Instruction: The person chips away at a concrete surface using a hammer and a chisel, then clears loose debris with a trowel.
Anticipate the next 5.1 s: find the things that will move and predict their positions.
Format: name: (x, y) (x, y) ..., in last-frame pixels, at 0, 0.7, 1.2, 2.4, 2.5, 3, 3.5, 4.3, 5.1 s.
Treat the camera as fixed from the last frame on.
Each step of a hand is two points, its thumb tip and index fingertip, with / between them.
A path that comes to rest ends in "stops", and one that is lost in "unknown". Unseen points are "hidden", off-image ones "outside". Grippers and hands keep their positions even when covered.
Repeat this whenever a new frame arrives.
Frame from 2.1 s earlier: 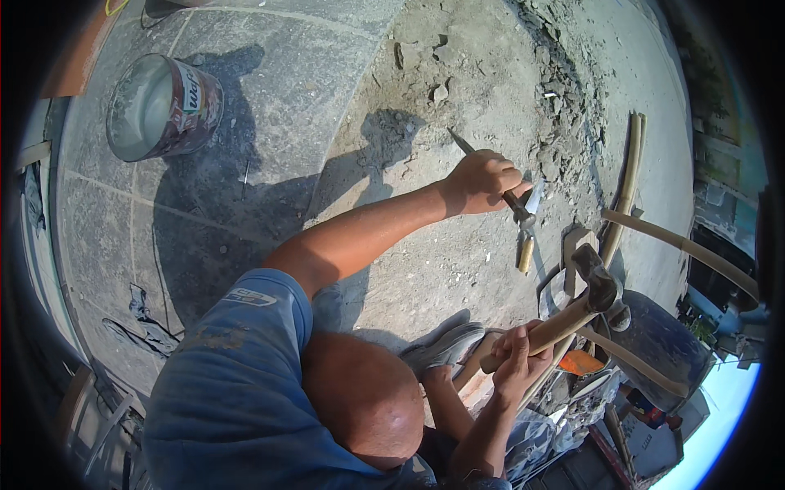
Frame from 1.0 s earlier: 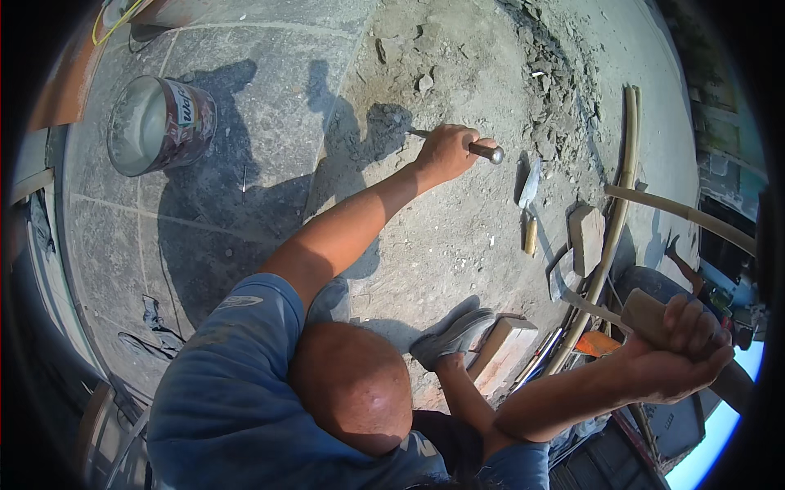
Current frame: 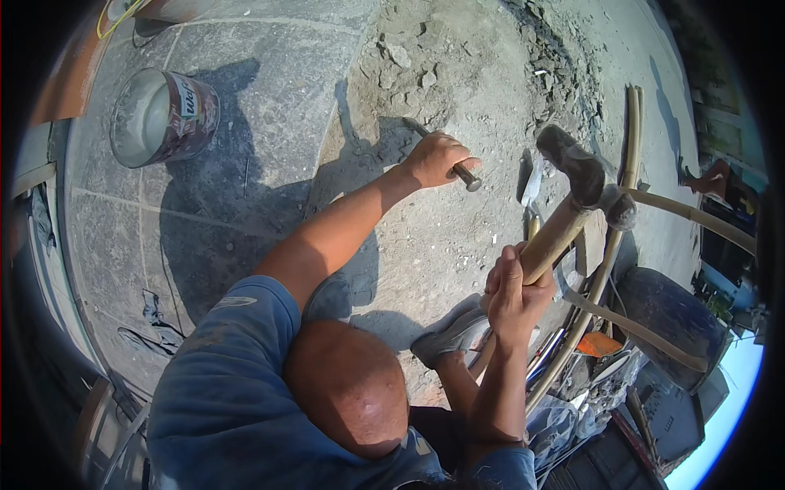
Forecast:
wooden-handled ball-peen hammer: (554, 233) (679, 366) (684, 385) (484, 231) (545, 264) (484, 263) (461, 244) (518, 279) (534, 282)
steel chisel: (443, 153) (438, 136) (441, 141) (428, 156) (429, 153) (425, 157) (423, 159) (419, 143) (510, 137)
left hand: (475, 165)/(452, 164) (473, 138)/(445, 143) (474, 145)/(447, 148) (464, 161)/(442, 161) (463, 162)/(439, 162) (459, 171)/(435, 168) (447, 179)/(432, 175) (456, 160)/(435, 155) (526, 178)/(509, 160)
right hand: (514, 255)/(513, 262) (632, 277)/(607, 287) (676, 323)/(643, 329) (456, 250)/(457, 263) (499, 264)/(496, 275) (452, 273)/(453, 283) (445, 271)/(448, 279) (483, 287)/(481, 303) (495, 284)/(491, 296)

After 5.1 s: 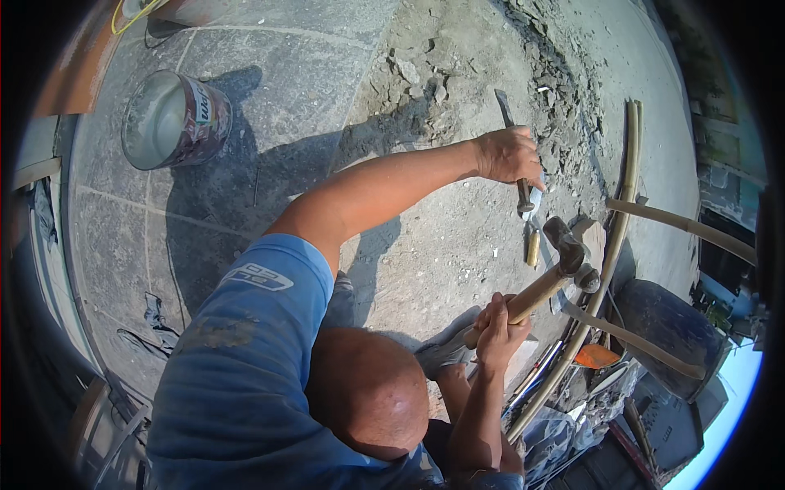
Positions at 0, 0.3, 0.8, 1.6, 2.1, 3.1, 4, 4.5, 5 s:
wooden-handled ball-peen hammer: (536, 293) (547, 296) (620, 351) (499, 294) (544, 291) (427, 237) (429, 238) (414, 298) (426, 272)
steel chisel: (515, 153) (444, 153) (447, 153) (437, 159) (444, 163) (406, 154) (413, 150) (405, 152) (408, 154)
left hand: (530, 193)/(514, 175) (477, 171)/(456, 164) (476, 164)/(457, 160) (462, 178)/(445, 169) (471, 183)/(454, 171) (421, 163)/(414, 157) (427, 151)/(419, 146) (421, 155)/(419, 148) (419, 161)/(417, 151)
right hand: (499, 295)/(495, 307) (507, 295)/(502, 306) (589, 316)/(578, 323) (463, 270)/(452, 280) (509, 278)/(503, 286) (448, 259)/(455, 250) (444, 258)/(454, 253) (438, 281)/(447, 277) (448, 260)/(454, 257)

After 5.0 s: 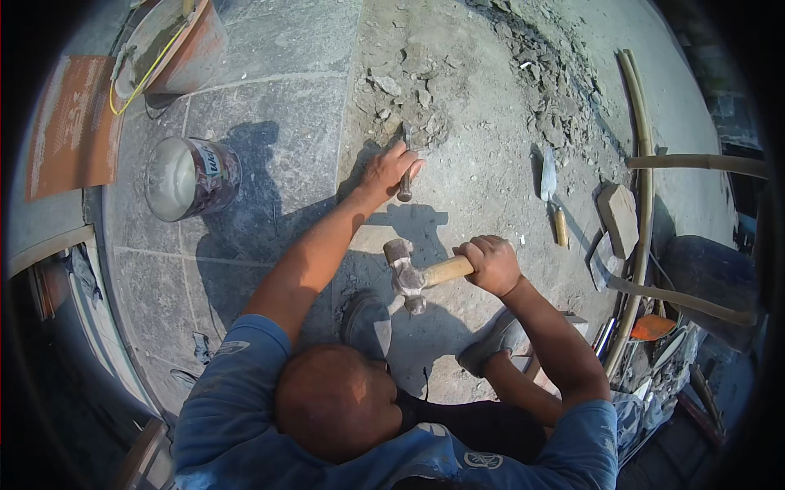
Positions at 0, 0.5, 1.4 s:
wooden-handled ball-peen hammer: (444, 271) (454, 227) (458, 277)
steel chisel: (406, 163) (406, 140) (353, 219)
left hand: (418, 167)/(414, 159) (418, 163)/(414, 150) (372, 205)/(364, 213)
right hand: (464, 255)/(468, 251) (473, 244)/(479, 241) (470, 290)/(481, 283)

